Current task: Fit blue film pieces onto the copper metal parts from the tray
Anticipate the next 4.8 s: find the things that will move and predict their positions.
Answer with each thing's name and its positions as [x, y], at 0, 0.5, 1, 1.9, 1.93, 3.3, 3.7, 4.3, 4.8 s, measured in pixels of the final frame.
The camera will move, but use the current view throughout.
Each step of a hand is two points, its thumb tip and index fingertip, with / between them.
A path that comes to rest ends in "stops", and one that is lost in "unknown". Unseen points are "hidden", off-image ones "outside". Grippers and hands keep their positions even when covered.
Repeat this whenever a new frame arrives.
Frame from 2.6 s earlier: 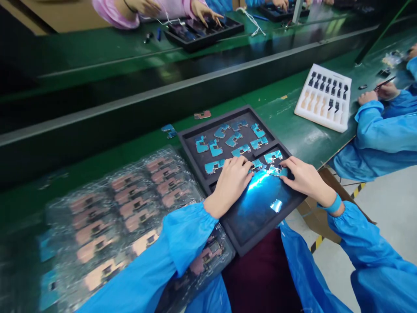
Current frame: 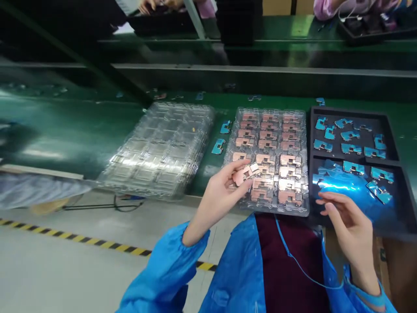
copper metal plate: [246, 173] [267, 160] hidden hidden hidden hidden hidden hidden hidden
copper plate with blue film: [321, 101] [321, 101] [321, 101] [314, 106] [314, 111] hidden [326, 197] [302, 187] [292, 185]
left hand: [251, 179]/[252, 164] [265, 164]/[269, 155] [260, 107]/[260, 106] [313, 97]/[312, 91] [314, 102]/[312, 97] unknown
right hand: [328, 205]/[324, 199] [344, 209]/[336, 204] [325, 132]/[331, 126] [313, 101]/[315, 94] [313, 105]/[314, 98] unknown

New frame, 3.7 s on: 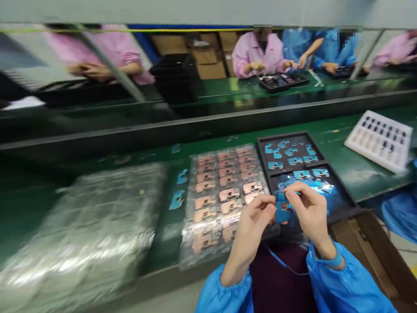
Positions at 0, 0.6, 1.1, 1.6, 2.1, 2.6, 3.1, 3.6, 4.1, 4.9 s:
copper plate with blue film: [283, 207] [260, 210] [252, 209] [247, 193] [253, 200] [256, 155] hidden hidden hidden hidden
copper plate with blue film: hidden hidden [222, 129] [222, 129] [222, 129] [222, 129] [222, 129] [222, 129] [226, 142] [243, 189]
left hand: [278, 204]/[277, 207] [259, 218]/[261, 206] [244, 204]/[246, 203] [242, 187]/[246, 187] [256, 199]/[256, 198] [253, 164]/[258, 157] [248, 152]/[251, 152] [249, 158]/[253, 148] [202, 191]/[197, 178] [247, 191]/[240, 195]
right hand: [288, 190]/[284, 199] [262, 202]/[257, 201] [261, 212]/[254, 212] [271, 223]/[266, 230] [285, 190]/[283, 183] [267, 165]/[268, 156] [289, 131]/[286, 124] [231, 126]/[231, 122] unknown

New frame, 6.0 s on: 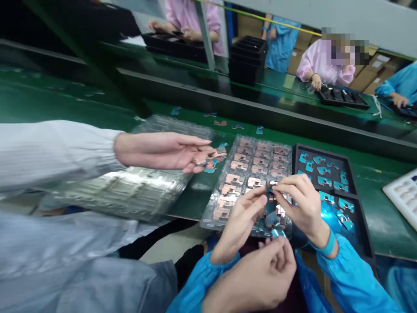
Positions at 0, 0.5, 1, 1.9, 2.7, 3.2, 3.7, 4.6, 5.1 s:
copper plate with blue film: [271, 202] [274, 197] [277, 186] [282, 198] [281, 153] hidden hidden hidden hidden
copper plate with blue film: [260, 130] [260, 130] [260, 130] [260, 130] [260, 130] [260, 130] [281, 134] [294, 198] [292, 204]
left hand: [267, 196]/[264, 191] [259, 182]/[259, 180] [259, 181]/[260, 179] [284, 192]/[278, 195] [282, 157]/[283, 159] [281, 170]/[283, 165] [265, 167]/[273, 160] [291, 197]/[290, 195] [291, 202]/[288, 198]
right hand: [277, 190]/[273, 191] [283, 211]/[270, 209] [294, 229]/[285, 237] [293, 199]/[288, 207] [348, 197]/[340, 193] [302, 137]/[299, 137] [279, 134]/[282, 131] [293, 197]/[300, 198] [297, 195]/[295, 203]

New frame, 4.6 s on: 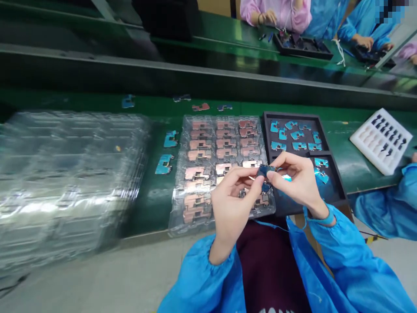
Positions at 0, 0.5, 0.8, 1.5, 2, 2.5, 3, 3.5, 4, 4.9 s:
copper plate with blue film: [265, 176] [267, 181] [265, 184] [265, 189] [260, 184] [255, 175] [261, 179] [262, 180] [264, 179] [254, 139]
left hand: [261, 176]/[259, 174] [264, 180]/[261, 176] [260, 180]/[258, 177] [262, 183]/[259, 179] [255, 179]/[253, 174] [249, 172]/[253, 167] [265, 173]/[252, 176] [266, 176]/[250, 183] [261, 172]/[262, 168] [256, 142]/[254, 140]
right hand: [263, 175]/[271, 174] [269, 170]/[269, 179] [272, 169]/[264, 174] [268, 185]/[262, 185] [267, 200]/[266, 204] [313, 184]/[313, 183] [269, 190]/[271, 191] [269, 187]/[267, 195] [278, 187]/[277, 189] [295, 177]/[289, 180]

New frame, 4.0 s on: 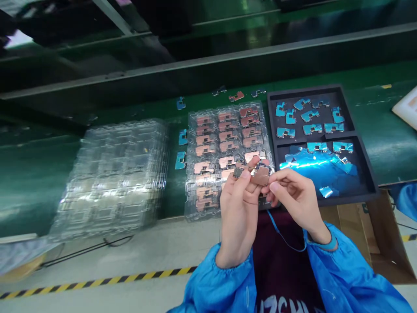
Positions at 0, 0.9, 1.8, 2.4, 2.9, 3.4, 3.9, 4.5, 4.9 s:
copper plate with blue film: [255, 175] [248, 129] hidden hidden hidden hidden hidden hidden hidden
copper metal plate: [236, 96] [236, 96] [236, 96] [257, 93] [252, 78] [251, 111] [250, 144] [252, 151] hidden
copper plate with blue film: [259, 93] [259, 93] [259, 93] [275, 81] [313, 60] [329, 144] [330, 146] [329, 151] [324, 154]
left hand: [249, 168]/[256, 163] [251, 132]/[249, 130] [255, 140]/[259, 138] [258, 103]/[257, 92] [250, 91]/[254, 80] [252, 147]/[258, 153] [257, 148]/[252, 141] [243, 147]/[251, 149] [242, 149]/[253, 148]
right hand: [269, 186]/[269, 187] [295, 171]/[290, 175] [284, 79]/[281, 74] [279, 92]/[284, 83] [319, 88]/[325, 85] [329, 154]/[332, 148] [330, 156]/[332, 152] [329, 160]/[331, 155] [323, 164]/[326, 158]

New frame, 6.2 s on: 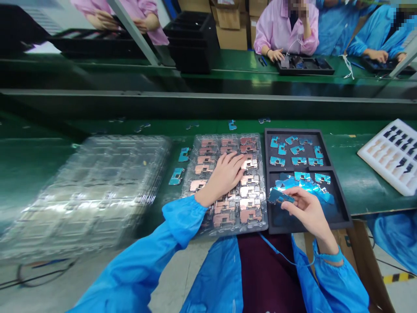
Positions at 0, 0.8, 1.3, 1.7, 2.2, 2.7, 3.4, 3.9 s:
copper plate with blue film: [280, 197] [282, 196] [275, 211] [269, 205] [268, 209] [270, 207] [265, 202] [260, 193]
left hand: [243, 168]/[247, 158] [252, 171]/[255, 159] [258, 197]/[267, 193] [269, 206]/[263, 205] [268, 207]/[268, 203] [268, 205]/[269, 199] [261, 195]/[266, 196] [257, 189]/[257, 189]
right hand: [281, 203]/[282, 196] [284, 202]/[285, 195] [280, 210]/[279, 198] [279, 201]/[276, 199] [275, 201]/[274, 205] [279, 199]/[273, 199] [270, 225]/[265, 223] [311, 203]/[309, 199]

